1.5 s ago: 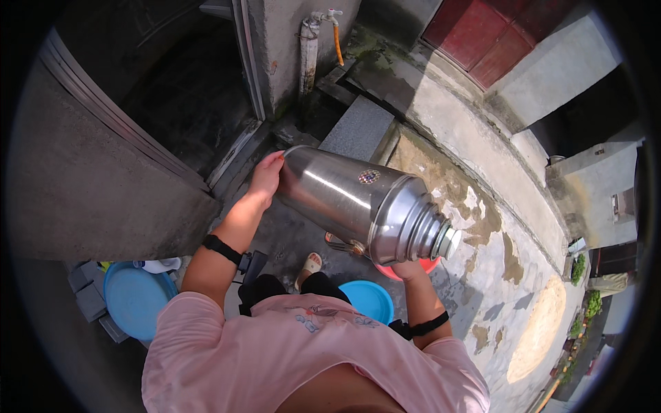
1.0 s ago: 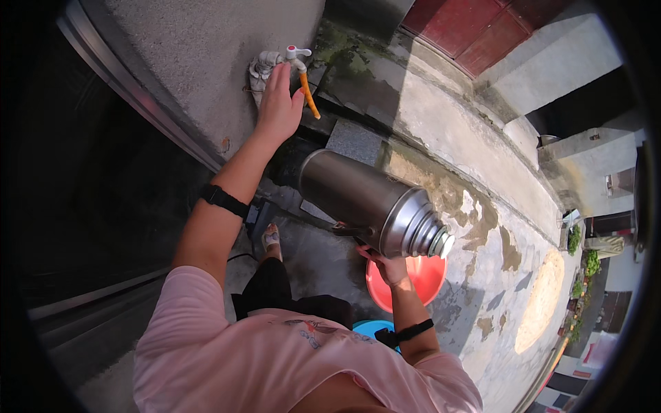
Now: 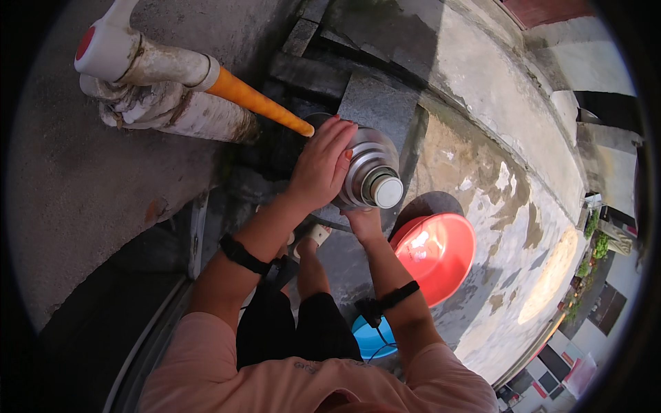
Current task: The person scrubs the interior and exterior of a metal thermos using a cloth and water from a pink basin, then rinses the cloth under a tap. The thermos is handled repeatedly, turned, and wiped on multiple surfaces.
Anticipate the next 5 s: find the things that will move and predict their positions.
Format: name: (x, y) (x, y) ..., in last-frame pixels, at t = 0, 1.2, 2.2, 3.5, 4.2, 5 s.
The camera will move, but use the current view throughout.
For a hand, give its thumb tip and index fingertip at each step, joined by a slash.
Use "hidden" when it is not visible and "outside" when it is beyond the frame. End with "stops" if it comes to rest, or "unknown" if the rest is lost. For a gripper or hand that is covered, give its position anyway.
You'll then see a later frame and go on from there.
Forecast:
steel thermos: (359, 165) (341, 143) (322, 151) (363, 191) (363, 188) (370, 178)
white thermos stopper: (387, 192) (372, 155) (302, 133) (328, 143) (335, 153) (324, 141)
left hand: (345, 152)/(353, 127) (357, 165)/(349, 131) (327, 144)/(306, 116) (333, 133)/(337, 129) (324, 141)/(339, 138) (314, 141)/(322, 128)
right hand: (341, 209)/(341, 197) (325, 182)/(318, 183) (324, 193)/(331, 198) (351, 225)/(351, 229) (355, 220)/(368, 215) (316, 151)/(325, 127)

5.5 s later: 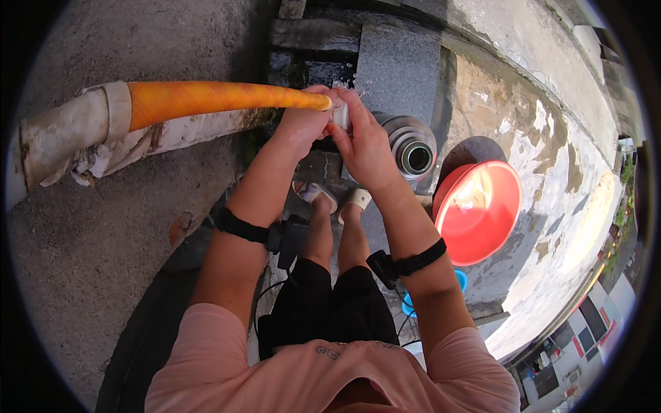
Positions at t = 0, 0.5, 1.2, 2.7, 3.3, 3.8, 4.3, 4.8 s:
white thermos stopper: (340, 115) (341, 112) (335, 104) (341, 105) (363, 123) (362, 151) (364, 133) (344, 112)
translucent sealing ring: hidden hidden hidden hidden (331, 119) (345, 122) (340, 107) (323, 105)
left hand: (336, 96)/(337, 93) (345, 118)/(338, 99) (337, 108)/(333, 103) (346, 113)/(341, 109) (328, 111)/(342, 107) (343, 112)/(353, 98) (343, 116)/(341, 103) (309, 92)/(324, 91)
right hand: (334, 126)/(345, 91) (351, 94)/(332, 111) (345, 97)/(336, 111) (352, 107)/(331, 130) (379, 109)/(364, 110) (352, 133)/(348, 127) (354, 120)/(354, 121) (346, 95)/(342, 94)

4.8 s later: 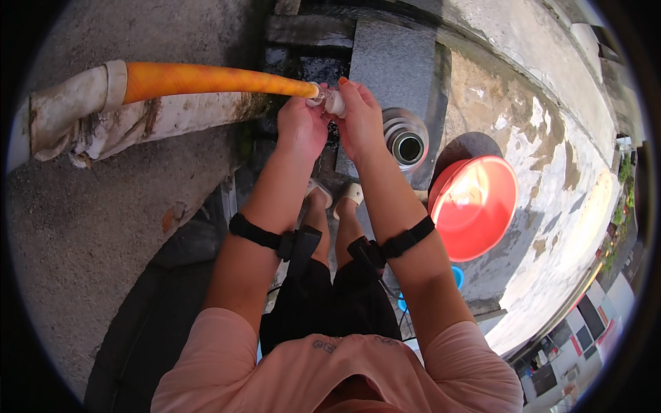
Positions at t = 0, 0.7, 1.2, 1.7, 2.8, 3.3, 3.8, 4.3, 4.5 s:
white thermos stopper: (335, 103) (349, 124) (331, 130) (325, 120) (335, 101) (355, 110) (337, 120) (344, 118) (353, 113)
translucent sealing ring: (315, 97) (338, 98) (330, 92) (328, 87) (316, 98) (327, 108) (326, 113) (336, 113) (343, 110)
left hand: (301, 84)/(316, 84) (323, 96)/(334, 89) (319, 93)/(331, 90) (319, 83)/(323, 82) (308, 92)/(321, 82) (324, 110)/(327, 94) (312, 104)/(327, 98) (317, 102)/(336, 95) (339, 122)/(333, 96)
right hand: (337, 86)/(333, 86) (338, 113)/(337, 111) (330, 101)/(326, 110) (329, 95)/(318, 96) (329, 110)/(342, 85) (350, 115)/(360, 95) (331, 138)/(341, 104) (336, 132)/(347, 100) (361, 113)/(358, 94)

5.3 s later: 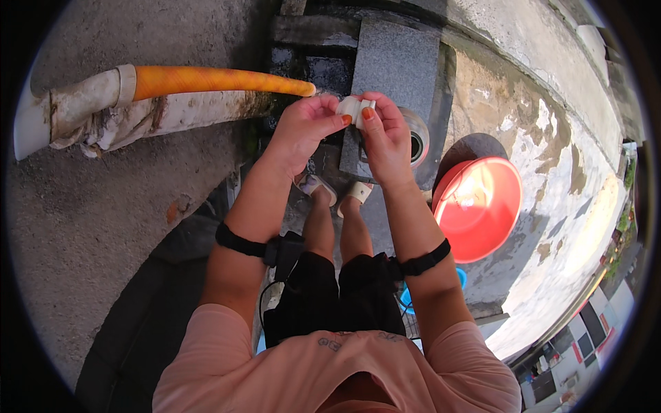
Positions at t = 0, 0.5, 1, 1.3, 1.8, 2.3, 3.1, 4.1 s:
white thermos stopper: (356, 110) (357, 108) (353, 109) (359, 108) (342, 100) (333, 96) (334, 101) (319, 135)
translucent sealing ring: (347, 109) (349, 106) (345, 106) (350, 106) (334, 99) hidden hidden hidden
left hand: (344, 118)/(343, 109) (344, 118)/(344, 114) (336, 119)/(336, 115) (341, 119)/(339, 111) (329, 107)/(328, 99) (318, 84)/(330, 75) (323, 78)/(339, 85) (313, 134)/(320, 106)
right hand: (365, 110)/(363, 93) (361, 111)/(366, 94) (350, 116)/(358, 91) (349, 119)/(360, 91) (337, 109)/(342, 81) (327, 86)/(336, 55) (317, 105)/(332, 78) (336, 110)/(322, 108)

